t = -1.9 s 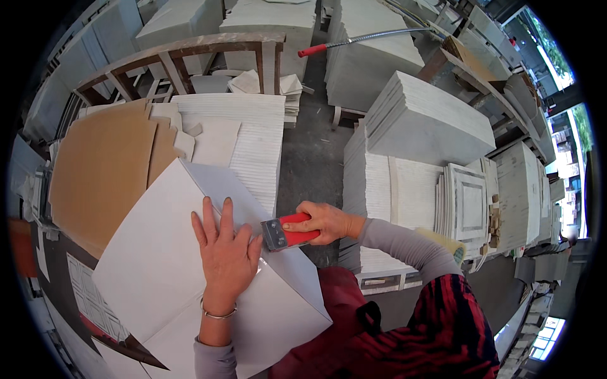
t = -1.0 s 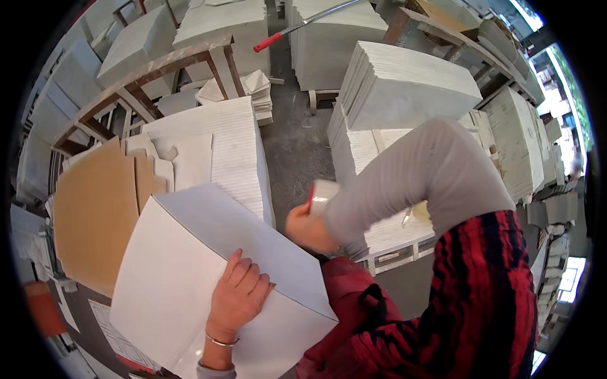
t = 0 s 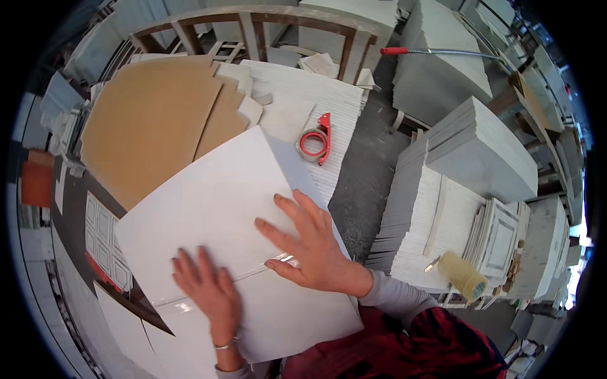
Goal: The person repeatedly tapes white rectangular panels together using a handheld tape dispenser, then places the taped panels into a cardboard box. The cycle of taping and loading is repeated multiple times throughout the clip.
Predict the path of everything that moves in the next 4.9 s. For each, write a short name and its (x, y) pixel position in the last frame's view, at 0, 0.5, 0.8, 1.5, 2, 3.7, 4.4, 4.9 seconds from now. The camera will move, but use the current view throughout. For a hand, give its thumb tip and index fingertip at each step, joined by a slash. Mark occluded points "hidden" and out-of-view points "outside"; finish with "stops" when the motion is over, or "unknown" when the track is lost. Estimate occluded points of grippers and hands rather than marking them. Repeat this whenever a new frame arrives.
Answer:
white cardboard box with brown interior: (237, 251) (233, 265) (232, 233) (236, 250) (249, 259) (255, 226) (240, 238) (241, 235)
left hand: (220, 272)/(198, 252) (154, 295)/(170, 283) (144, 301)/(162, 276) (161, 302)/(174, 272) (198, 309)/(178, 284) (137, 288)/(131, 291) (251, 338)/(235, 323) (278, 346)/(265, 340)
right hand: (278, 249)/(268, 209) (313, 196)/(307, 178) (315, 178)/(305, 168) (331, 169)/(322, 160) (365, 211)/(352, 185) (261, 78)/(281, 69) (257, 56)/(279, 58) (270, 107)/(268, 95)

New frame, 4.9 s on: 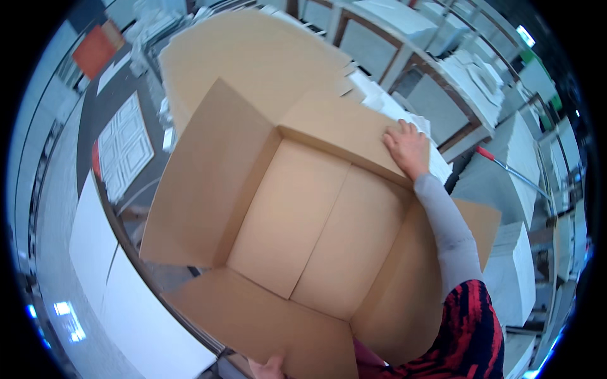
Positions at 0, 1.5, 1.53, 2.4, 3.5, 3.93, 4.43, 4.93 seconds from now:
white cardboard box with brown interior: (308, 232) hidden hidden hidden hidden outside outside outside

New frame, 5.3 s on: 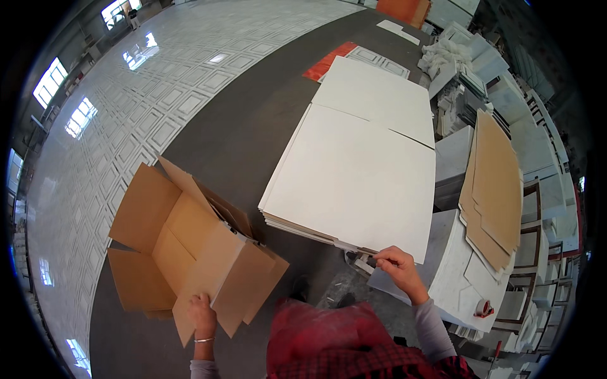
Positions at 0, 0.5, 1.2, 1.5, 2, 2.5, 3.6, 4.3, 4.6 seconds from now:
white cardboard box with brown interior: (185, 248) (194, 223) (194, 223) (194, 223) (194, 223) (194, 223) hidden hidden hidden
white cardboard box with brown interior: (356, 156) (356, 156) (366, 158) (371, 158) (388, 170) (472, 201) (527, 286) (537, 259) (540, 264)
left hand: (203, 302)/(204, 299) (223, 284)/(214, 279) (277, 194)/(263, 197) (268, 190)/(263, 195) (264, 202)/(253, 195) (330, 242)/(325, 233) (495, 299)/(506, 287) (504, 278)/(509, 257) (506, 278)/(509, 258)
right hand: (378, 262)/(375, 257) (416, 247)/(416, 241) (407, 240)/(417, 236) (413, 244)/(422, 238) (434, 231)/(438, 224) (528, 278)/(531, 254) (499, 361)/(503, 357) (507, 314)/(511, 326) (504, 337)/(506, 349)

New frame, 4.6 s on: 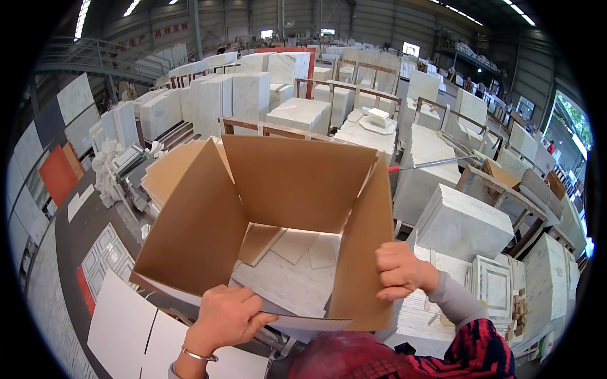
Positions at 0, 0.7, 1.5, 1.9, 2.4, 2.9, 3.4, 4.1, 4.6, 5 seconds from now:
white cardboard box with brown interior: (275, 232) (278, 244) (283, 260) (293, 265) (292, 268) (301, 271) (282, 264) (293, 276) (283, 263) (312, 258)
left hand: (280, 318)/(252, 316) (317, 280)/(304, 276) (156, 286)/(144, 283) (182, 299)/(179, 304) (185, 297)/(183, 296) (281, 331)/(266, 311) (265, 322)/(259, 309) (269, 338)/(265, 332) (240, 318)/(231, 320) (233, 270)/(224, 268)
right hand: (371, 300)/(394, 280) (341, 204)/(336, 173) (331, 278)/(306, 248) (293, 279)/(294, 257) (295, 282)/(271, 257) (342, 237)/(335, 225) (322, 240)/(322, 217) (279, 226)/(284, 211) (288, 183)/(303, 190) (367, 192)/(368, 181)

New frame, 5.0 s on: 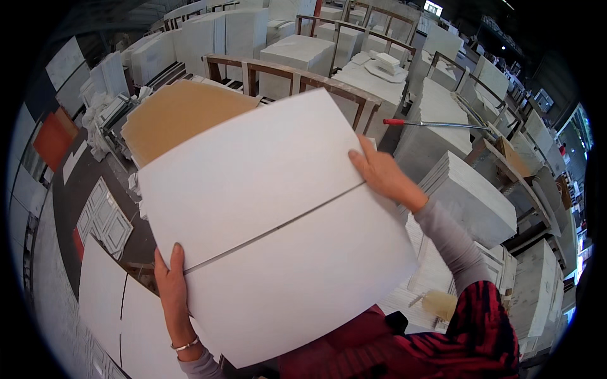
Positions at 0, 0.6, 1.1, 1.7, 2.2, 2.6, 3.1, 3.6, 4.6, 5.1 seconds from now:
red handheld tape dispenser: (327, 170) (327, 170) (327, 170) (317, 172) (364, 150) (265, 210) (253, 226) (242, 250) (241, 231) (316, 191)
white cardboard box with brown interior: (277, 227) (287, 242) (284, 237) (265, 243) (280, 230) (273, 231) (245, 228) (245, 228) (245, 228) (262, 225)
left hand: (176, 245)/(172, 238) (201, 251)/(194, 246) (181, 264)/(167, 264) (171, 275)/(159, 271) (191, 244)/(176, 250) (197, 242)/(182, 244) (212, 248)/(217, 244) (208, 262)/(219, 272) (195, 262)/(180, 257) (202, 242)/(180, 234)
right hand: (353, 153)/(358, 136) (278, 160)/(286, 138) (253, 174)/(262, 155) (317, 177)/(327, 179) (362, 164)/(364, 144) (287, 219)/(260, 198) (277, 230)/(247, 223) (275, 246)/(240, 248) (275, 232)/(237, 232) (351, 191)/(313, 193)

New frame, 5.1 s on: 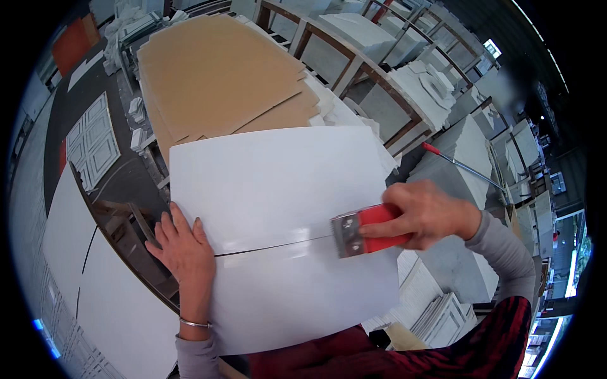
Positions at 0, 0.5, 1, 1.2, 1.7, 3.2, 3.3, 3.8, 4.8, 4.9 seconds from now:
red handheld tape dispenser: (370, 230) (399, 222) (399, 231) (381, 230) (373, 233) (350, 176) (368, 175) (368, 180) hidden hidden
white cardboard box with brown interior: (285, 239) (295, 232) (285, 236) (281, 234) (313, 238) (324, 226) (333, 227) (275, 237) (317, 249) (319, 249)
left hand: (196, 222)/(172, 204) (166, 219)/(150, 201) (164, 227)/(150, 207) (158, 226)/(142, 207) (351, 185)/(346, 166) (357, 277)/(359, 261) (351, 268)/(360, 250) (135, 252)/(153, 245) (204, 217)/(215, 203) (200, 213)/(214, 201)
right hand: (399, 238)/(365, 231) (409, 233)/(398, 217) (412, 240)/(398, 227) (391, 242)/(378, 227) (376, 249)/(371, 229) (348, 177)/(356, 170) (355, 176)/(364, 167) (339, 217)/(340, 194) (396, 191)/(384, 179) (400, 188)/(387, 177)

